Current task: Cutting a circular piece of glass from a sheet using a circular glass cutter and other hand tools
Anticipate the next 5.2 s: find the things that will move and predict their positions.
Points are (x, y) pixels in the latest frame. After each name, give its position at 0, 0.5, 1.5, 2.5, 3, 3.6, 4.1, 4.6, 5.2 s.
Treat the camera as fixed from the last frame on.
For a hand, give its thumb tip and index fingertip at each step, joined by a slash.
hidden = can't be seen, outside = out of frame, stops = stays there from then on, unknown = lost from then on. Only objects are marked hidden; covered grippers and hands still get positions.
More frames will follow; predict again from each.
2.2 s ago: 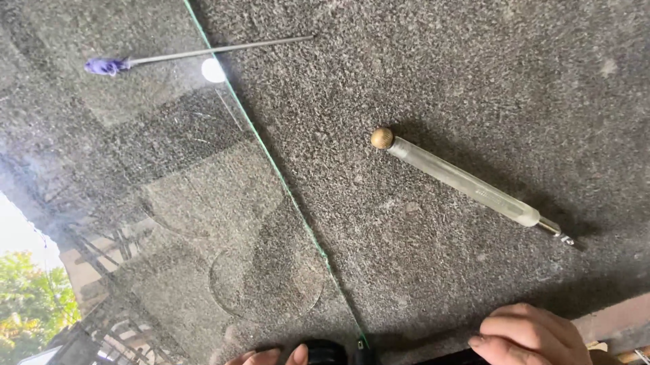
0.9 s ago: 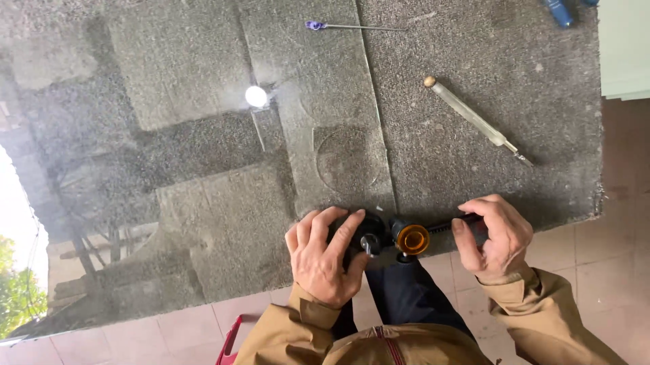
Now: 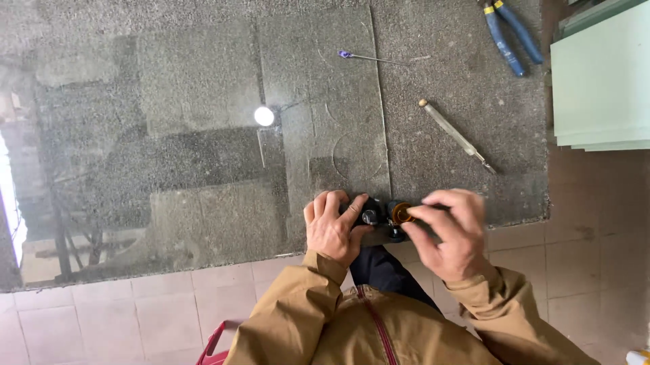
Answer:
black circular glass cutter with orange knob: (391, 214) (377, 212) (372, 212) (391, 217) (391, 208) stops
thin metal swab with purple tip: (374, 59) (374, 59) (374, 59) (374, 59) (374, 59) (374, 59) (418, 171) (420, 175) (387, 171)
left hand: (374, 228)/(367, 195) (372, 230)/(366, 196) (369, 230)/(368, 195) (265, 185)/(224, 166) (269, 168)/(214, 154) (272, 168)/(214, 156) (280, 163)/(226, 147) unknown
right hand: (408, 220)/(414, 208) (364, 217)/(385, 221) (362, 223)/(373, 213) (427, 182)/(432, 180) (428, 207)/(438, 198) (400, 69)/(410, 53) (442, 172)/(436, 164) (454, 170)/(453, 177) (428, 178)/(431, 187)

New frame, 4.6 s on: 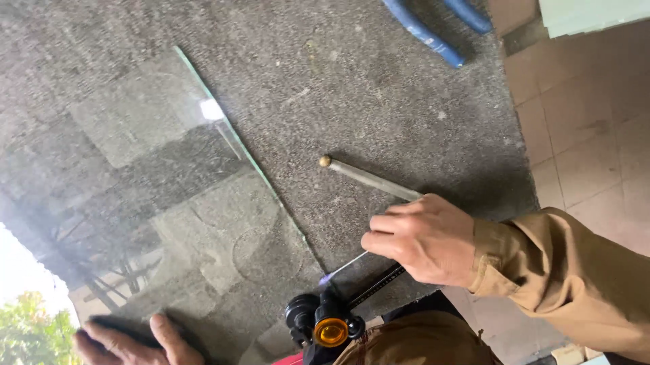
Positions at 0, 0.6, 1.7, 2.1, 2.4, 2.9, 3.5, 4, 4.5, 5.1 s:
black circular glass cutter with orange knob: (327, 319) (327, 319) (327, 319) (327, 319) (327, 319) (327, 319) (329, 319) (330, 327) outside outside
thin metal swab with purple tip: (347, 266) (287, 312) (343, 325) (356, 357) (312, 269) (271, 221) stops
right hand: (392, 239)/(392, 254) (345, 307)/(352, 319) (351, 356)/(348, 352) outside (357, 283)/(364, 284) (333, 261)/(340, 254) (369, 287)/(376, 278) (349, 361)/outside outside (298, 354)/(235, 352)

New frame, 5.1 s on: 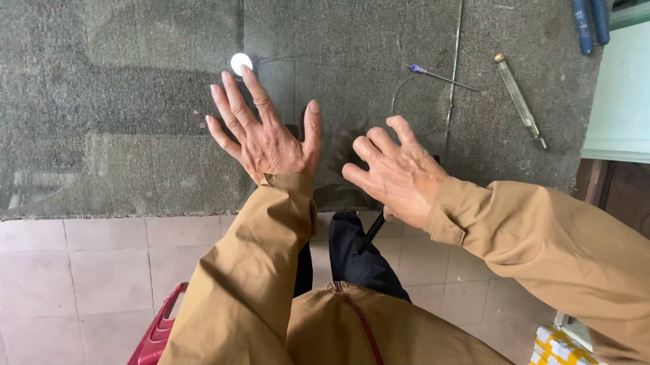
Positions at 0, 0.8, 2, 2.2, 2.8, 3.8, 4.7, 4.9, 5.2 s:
black circular glass cutter with orange knob: (384, 217) (441, 161) (414, 189) (422, 187) (255, 115) (184, 59) (177, 53) stops
thin metal swab with purple tip: (444, 78) (444, 78) (444, 78) (444, 78) (444, 78) (444, 78) (444, 78) (444, 78) (428, 55)
pen-style glass cutter with brass ball end: (519, 100) (519, 100) (519, 100) (519, 100) (486, 124) (431, 190) (478, 156) (463, 97) (438, 69)
left hand: (313, 100)/(242, 69) (314, 99)/(243, 66) (420, 187)/(416, 158) (421, 182)/(412, 166) (268, 139)/(247, 132) (191, 79)/(145, 62) (306, 143)/(283, 101) (326, 108)/(308, 66) (328, 94)/(296, 43)
right hand: (393, 207)/(361, 170) (460, 152)/(516, 132) (409, 178)/(420, 169) (433, 171)/(441, 170) (498, 139)/(501, 139) (438, 205)/(445, 202) (470, 168)/(484, 163) (455, 110)/(468, 96) (432, 88)/(437, 91)

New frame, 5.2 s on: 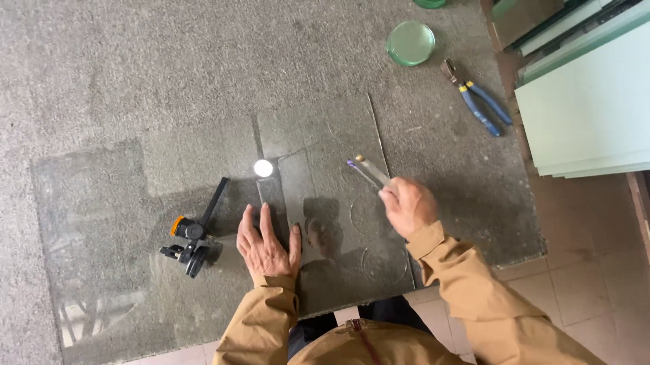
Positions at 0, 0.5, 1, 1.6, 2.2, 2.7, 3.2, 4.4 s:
thin metal swab with purple tip: (366, 176) (254, 206) stops
pen-style glass cutter with brass ball end: (382, 178) (389, 132) (386, 110) (606, 242) (540, 230) (551, 227) (562, 225) (343, 112)
left hand: (296, 229)/(265, 207) (297, 226)/(262, 202) (299, 226)/(262, 199) (291, 220)/(262, 199) (507, 214)/(490, 179) (505, 226)/(500, 171) (431, 221)/(412, 193) (207, 249)/(159, 266)
right hand: (380, 194)/(387, 194) (371, 139)/(364, 150) (366, 108)/(368, 115) (587, 226)/(589, 221) (529, 222)/(524, 221) (477, 220)/(470, 217) (562, 228)/(556, 228) (322, 108)/(330, 115)

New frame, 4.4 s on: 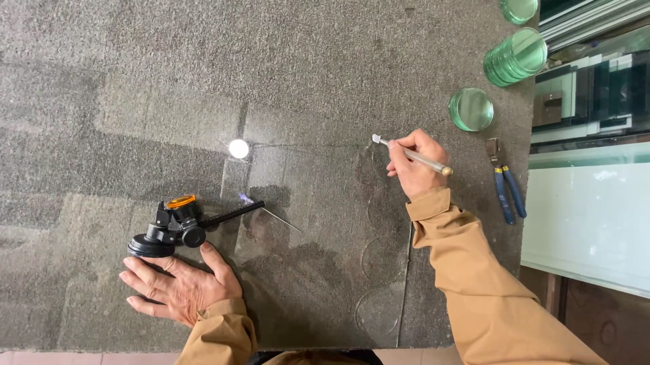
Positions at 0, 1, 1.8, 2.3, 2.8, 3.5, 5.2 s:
pen-style glass cutter with brass ball end: (411, 154) (403, 153) (403, 177) (399, 204) (396, 232) (392, 267) outside
right hand: (391, 141)/(395, 151) (389, 140)/(397, 148) (391, 162)/(394, 169) (383, 188)/(393, 200) (380, 213)/(389, 228) (377, 247)/(386, 264) (368, 338)/(374, 357)

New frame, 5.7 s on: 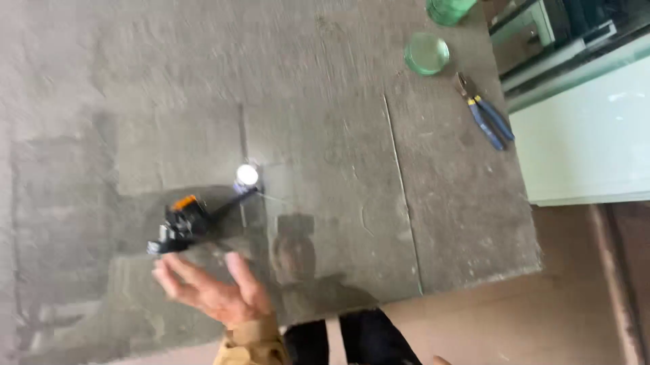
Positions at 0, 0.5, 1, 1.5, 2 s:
pen-style glass cutter with brass ball end: (385, 300) (384, 320) (383, 337) (355, 321) (377, 323)
large rectangular clear glass sheet: (213, 228) (234, 195) (241, 199) (249, 208) (241, 207)
left hand: (229, 239)/(168, 240) (284, 95)/(260, 79) (303, 110)/(276, 103) (312, 339)/(308, 350) (289, 292)/(309, 301)

